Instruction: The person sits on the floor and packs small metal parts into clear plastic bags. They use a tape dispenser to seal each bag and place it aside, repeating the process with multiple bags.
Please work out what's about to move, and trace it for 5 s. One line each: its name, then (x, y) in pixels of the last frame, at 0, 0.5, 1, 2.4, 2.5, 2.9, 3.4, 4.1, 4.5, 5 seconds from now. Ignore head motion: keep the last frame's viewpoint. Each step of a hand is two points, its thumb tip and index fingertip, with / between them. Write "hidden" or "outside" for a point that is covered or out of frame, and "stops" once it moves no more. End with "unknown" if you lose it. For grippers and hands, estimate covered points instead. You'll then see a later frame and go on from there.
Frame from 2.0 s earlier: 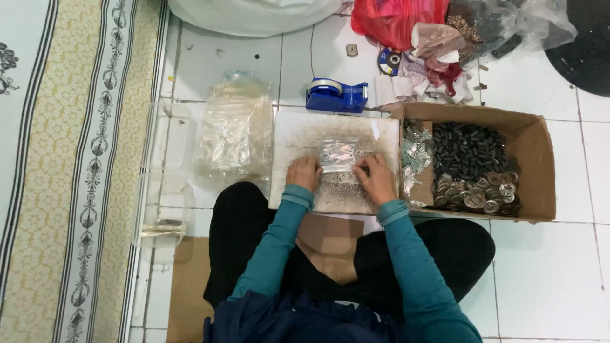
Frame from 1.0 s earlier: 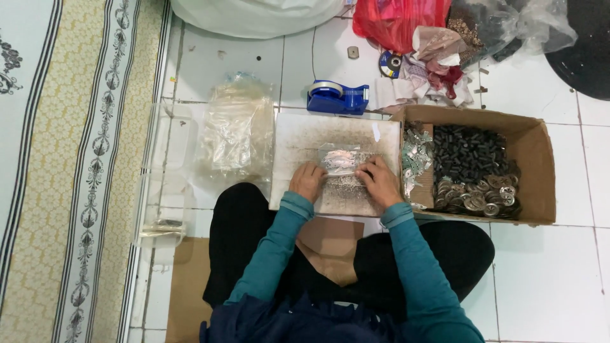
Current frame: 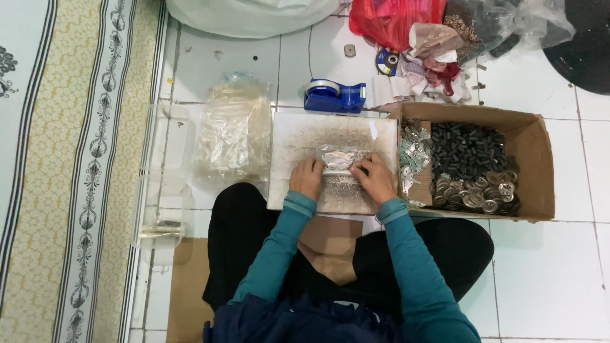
strip of clear tape: hidden hidden hidden hidden hidden (353, 90) (368, 89) (368, 92) (376, 82) (334, 145)
left hand: (320, 167)/(322, 164) (344, 189)/(342, 172) (341, 190)/(343, 173) (333, 193)/(336, 169) (333, 193)/(336, 170) (333, 194)/(336, 170) (333, 194)/(337, 170) (336, 189)/(340, 173) stops
right hand: (351, 171)/(353, 169) (351, 171)/(354, 170) (366, 125)/(367, 124) (353, 93)/(353, 93) (353, 95)/(353, 94) (358, 93)/(356, 84) (374, 94)/(379, 77) (372, 97)/(376, 84) (373, 90)/(383, 71) (342, 162)/(332, 131)

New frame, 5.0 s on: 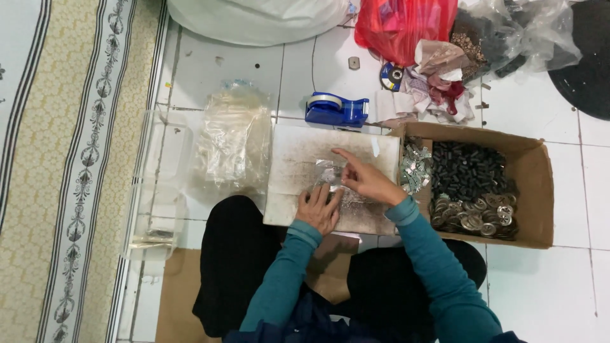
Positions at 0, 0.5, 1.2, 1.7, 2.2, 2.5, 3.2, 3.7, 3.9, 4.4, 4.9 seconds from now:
small clear plastic packet of metal parts: (333, 175) (331, 179) (331, 180) (334, 178) (337, 179) (340, 180) (340, 180) (290, 185) (230, 191) (155, 218) (164, 225)
left hand: (337, 205)/(342, 188) (338, 205)/(339, 193) (340, 205)/(336, 199) (338, 205)/(337, 186) (337, 204)/(337, 188) (336, 189)/(335, 188) (335, 183)/(335, 185) (284, 172)/(284, 174) (232, 177)/(230, 179) (160, 202)/(161, 205) (168, 213)/(166, 217)
right hand: (345, 183)/(336, 150) (346, 184)/(326, 156) (341, 175)/(320, 149) (338, 185)/(339, 142) (349, 190)/(351, 183) (349, 192)/(351, 189) (349, 191)/(350, 188) (298, 182)/(301, 180) (244, 187)/(244, 184) (168, 215)/(165, 213) (172, 223)/(175, 224)

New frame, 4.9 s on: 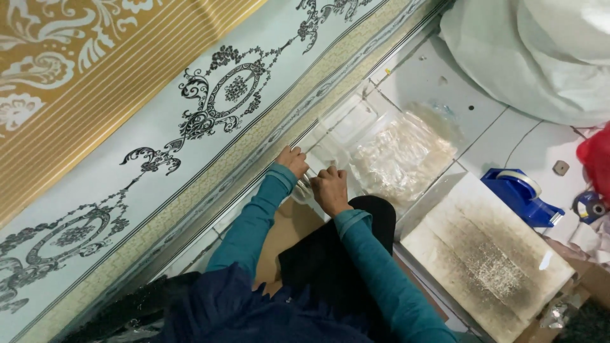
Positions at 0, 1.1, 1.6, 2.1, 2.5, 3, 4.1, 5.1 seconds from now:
small clear plastic packet of metal parts: (307, 178) (293, 172) stops
small pale wiping cloth: (578, 236) (578, 236) (578, 236) (555, 225) (566, 227) (528, 275) (500, 266) (534, 217)
left hand: (301, 165)/(298, 168) (443, 227)/(444, 225) (490, 274)/(488, 269) (488, 272)/(487, 269) (492, 270)/(490, 267) (495, 249)/(496, 258) (503, 273)/(501, 258) (504, 269)/(508, 277)
right hand: (312, 181)/(313, 183) (457, 233)/(454, 224) (521, 283)/(524, 275) (529, 231)/(527, 231) (556, 226)/(549, 229) (546, 327)/(535, 306) (537, 307)/(515, 280) (566, 223)/(576, 222)

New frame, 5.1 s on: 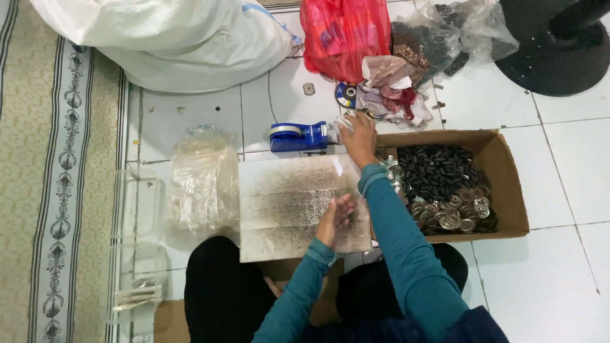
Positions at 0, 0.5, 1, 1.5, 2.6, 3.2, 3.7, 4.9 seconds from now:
bunch of flat silver metal blades: hidden hidden hidden hidden (336, 199) (304, 194) (310, 195) (302, 193)
left hand: (330, 197)/(348, 193) (352, 190)/(358, 184) (377, 201)/(374, 200) (378, 192)/(376, 196) (332, 190)/(329, 189) (296, 188)/(296, 186) (301, 186)/(300, 180) (368, 191)/(366, 188)
right hand: (339, 125)/(346, 117) (389, 135)/(388, 129) (389, 189)/(393, 182) (394, 185)/(392, 181) (341, 196)/(341, 193) (310, 193)/(311, 188) (317, 189)/(318, 184) (386, 203)/(381, 193)

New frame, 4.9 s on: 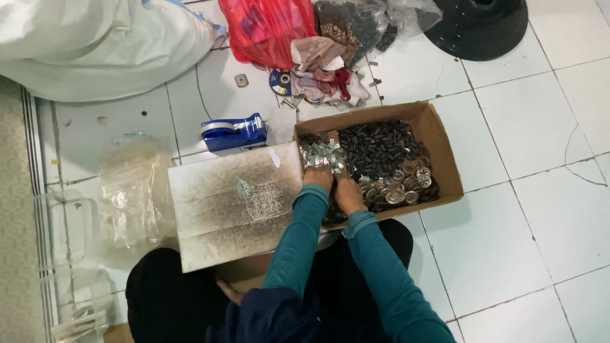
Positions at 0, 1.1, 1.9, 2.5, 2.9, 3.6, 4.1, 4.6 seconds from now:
bunch of flat silver metal blades: hidden hidden (301, 189) (254, 202) stops
left hand: (323, 176)/(322, 173) (328, 182)/(326, 170) (293, 184)/(291, 182) (250, 200)/(249, 198) (247, 201)/(244, 197) (334, 182)/(334, 181) (326, 178)/(326, 180) (327, 181)/(326, 185)
right hand: (339, 186)/(334, 177) (344, 188)/(343, 184) (309, 191)/(309, 180) (262, 205)/(261, 193) (260, 206)/(261, 194) (346, 177)/(346, 172) (341, 175)/(341, 169) (347, 170)/(350, 168)

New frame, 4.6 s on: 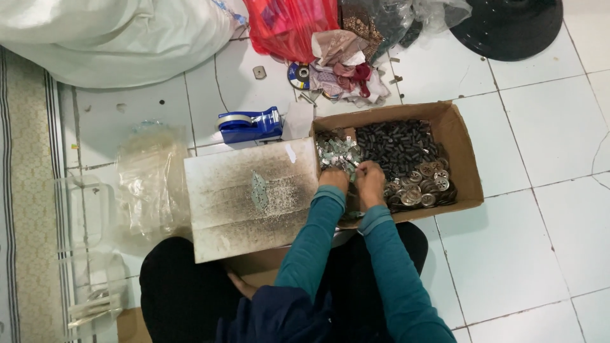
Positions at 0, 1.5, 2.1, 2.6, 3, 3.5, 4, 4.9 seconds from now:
flat silver metal blade: (354, 166) (340, 178) (276, 211) (273, 211) (274, 214) stops
flat silver metal blade: hidden (312, 183) (266, 213) (265, 212) (266, 216) (266, 221) stops
left hand: (336, 179)/(335, 183) (317, 180)/(315, 176) (258, 206)/(256, 200) (258, 203)/(255, 196) (281, 190)/(279, 183) (349, 188)/(349, 191) (343, 184)/(340, 184) (352, 175)/(352, 173)
right hand: (357, 169)/(360, 168) (340, 194)/(345, 185) (281, 227)/(282, 215) (273, 224)/(275, 213) (300, 210)/(301, 201) (365, 189)/(364, 184) (361, 192)/(358, 180) (362, 189)/(360, 185)

